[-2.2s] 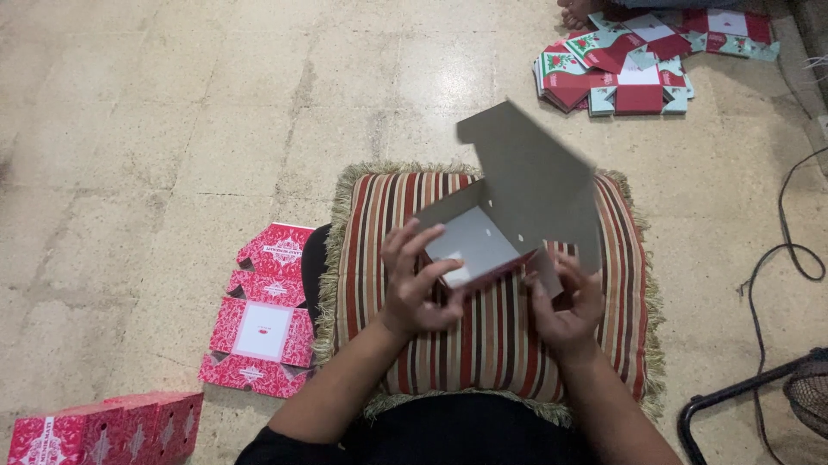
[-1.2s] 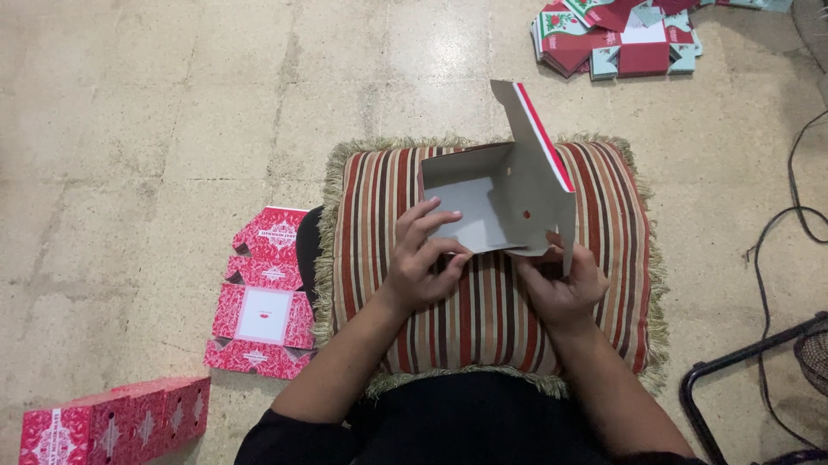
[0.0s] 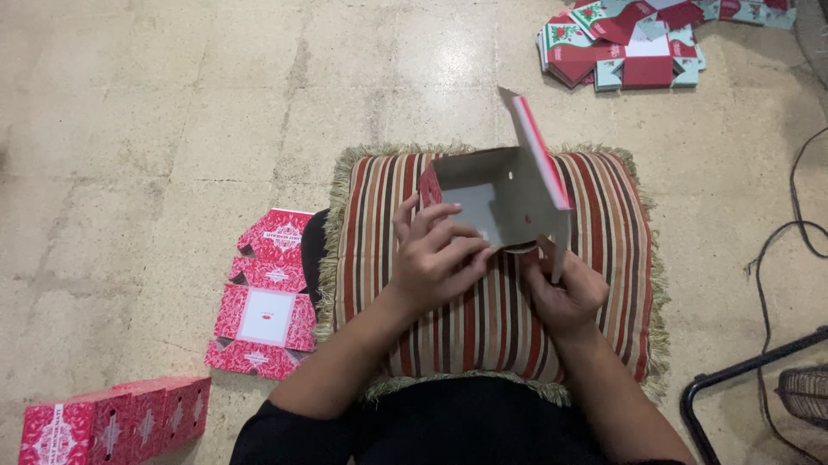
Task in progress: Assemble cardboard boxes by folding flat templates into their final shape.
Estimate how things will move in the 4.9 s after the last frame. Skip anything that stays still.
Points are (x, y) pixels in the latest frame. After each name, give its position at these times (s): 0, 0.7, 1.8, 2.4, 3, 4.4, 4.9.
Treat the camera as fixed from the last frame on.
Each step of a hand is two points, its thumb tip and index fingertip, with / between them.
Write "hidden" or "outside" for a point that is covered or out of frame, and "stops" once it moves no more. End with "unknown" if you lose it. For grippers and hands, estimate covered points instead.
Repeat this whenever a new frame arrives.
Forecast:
pink patterned cardboard box: (498, 196) (509, 213) (501, 211) (501, 261) (485, 256) (499, 270) (488, 273)
left hand: (491, 247)/(484, 249) (502, 261)/(487, 256) (487, 262)/(465, 246) (439, 279)/(454, 181) (440, 211)/(448, 216) (442, 243)/(462, 180) (468, 236)/(444, 188)
right hand: (540, 247)/(538, 250) (531, 274)/(537, 268) (504, 266)/(519, 260) (540, 317)/(557, 264) (544, 285)/(548, 244) (582, 328)/(539, 228) (586, 304)/(520, 250)

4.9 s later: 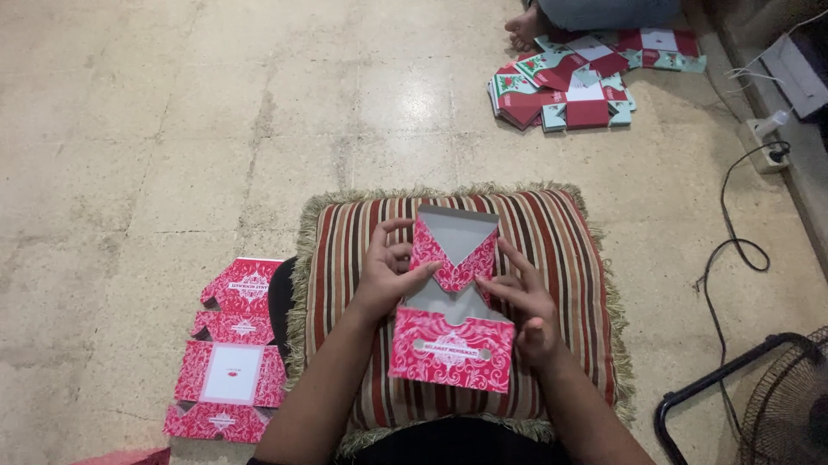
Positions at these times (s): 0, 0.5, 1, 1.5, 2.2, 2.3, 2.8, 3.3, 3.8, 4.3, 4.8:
pink patterned cardboard box: (453, 304) (454, 309) (438, 308) (445, 297) (461, 313) (463, 313) (479, 325) (483, 311) (446, 306) (423, 306) (414, 302)
left hand: (432, 270)/(406, 226) (448, 276)/(431, 285) (444, 277)/(431, 277) (450, 278)/(440, 276) (406, 244)/(408, 273) (409, 245)/(412, 271) (416, 249)/(415, 274) (431, 268)/(423, 286) (437, 291)/(421, 294) (438, 286)/(417, 288) (427, 270)/(410, 272)
right hand: (541, 326)/(481, 279) (523, 338)/(465, 289) (483, 292)/(494, 239) (447, 295)/(451, 273) (433, 290)/(444, 285) (436, 289)/(445, 283) (453, 284)/(464, 275) (462, 270)/(469, 262) (446, 273)/(463, 292) (461, 254)/(473, 295) (452, 266)/(465, 302)

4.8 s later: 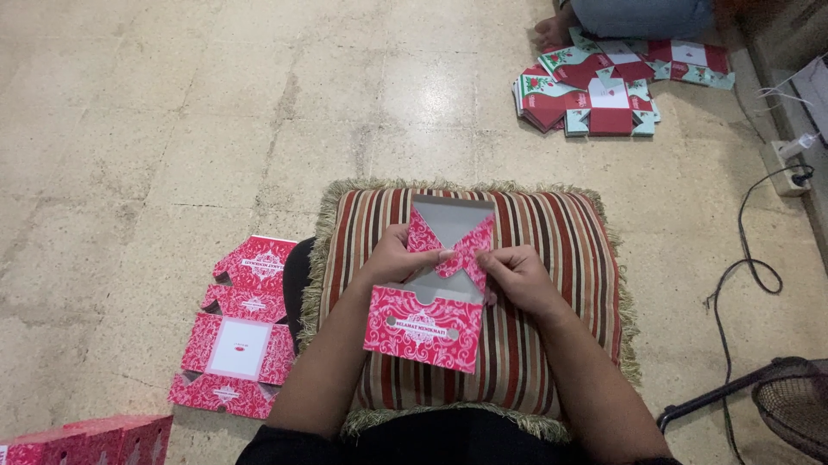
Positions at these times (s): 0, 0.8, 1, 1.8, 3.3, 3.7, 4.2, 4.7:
pink patterned cardboard box: (433, 287) (442, 275) (446, 277) (456, 306) (457, 288) (456, 268) (464, 257) (463, 233)
left hand: (449, 256)/(431, 257) (449, 263)/(433, 247) (434, 262)/(423, 227) (435, 242)/(433, 210) (437, 271)/(414, 185) (411, 224)/(399, 181) (380, 252)/(386, 180) (438, 290)/(426, 199)
right hand: (475, 253)/(485, 290) (469, 267)/(471, 264) (480, 272)/(478, 240) (485, 289)/(494, 205) (498, 263)/(511, 197) (514, 238)/(528, 191) (525, 227)/(533, 193) (519, 230)/(536, 194)

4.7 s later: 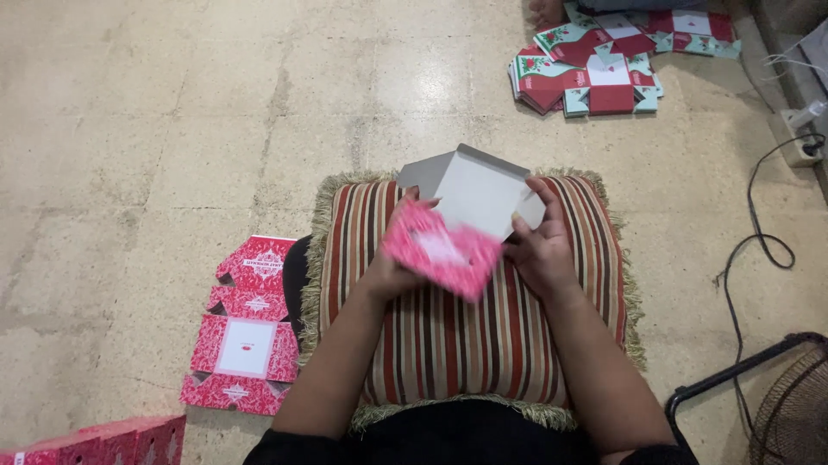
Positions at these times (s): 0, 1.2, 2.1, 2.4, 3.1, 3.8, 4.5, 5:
pink patterned cardboard box: (459, 226) (450, 223) (452, 227) (452, 223) (456, 205) (455, 206) (463, 224) (476, 236)
left hand: (436, 285)/(419, 193) (428, 258)/(422, 215) (443, 275)/(420, 213) (446, 263)/(416, 203) (463, 274)/(389, 185) (466, 281)/(392, 185) (453, 264)/(418, 200) (373, 238)/(392, 198)
right hand: (516, 219)/(533, 181) (494, 243)/(517, 211) (502, 237)/(524, 209) (498, 244)/(518, 215) (492, 235)/(519, 210) (484, 246)/(500, 216) (474, 304)/(507, 212) (495, 286)/(517, 224)

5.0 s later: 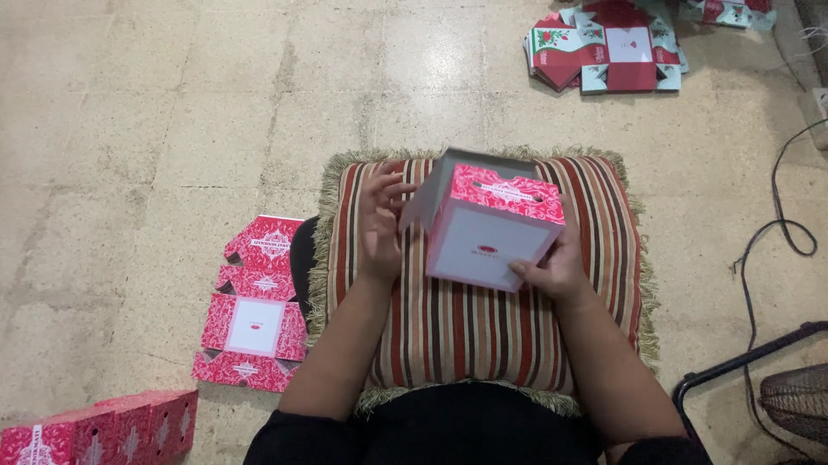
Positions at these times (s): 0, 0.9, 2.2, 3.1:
pink patterned cardboard box: (489, 220) (493, 241) (496, 240) (474, 240)
left hand: (382, 222)/(401, 179) (406, 268)/(437, 223) (444, 255)/(446, 206) (441, 294)/(429, 212)
right hand: (508, 272)/(533, 208) (520, 267)/(529, 206) (529, 260)/(521, 215) (499, 302)/(531, 223)

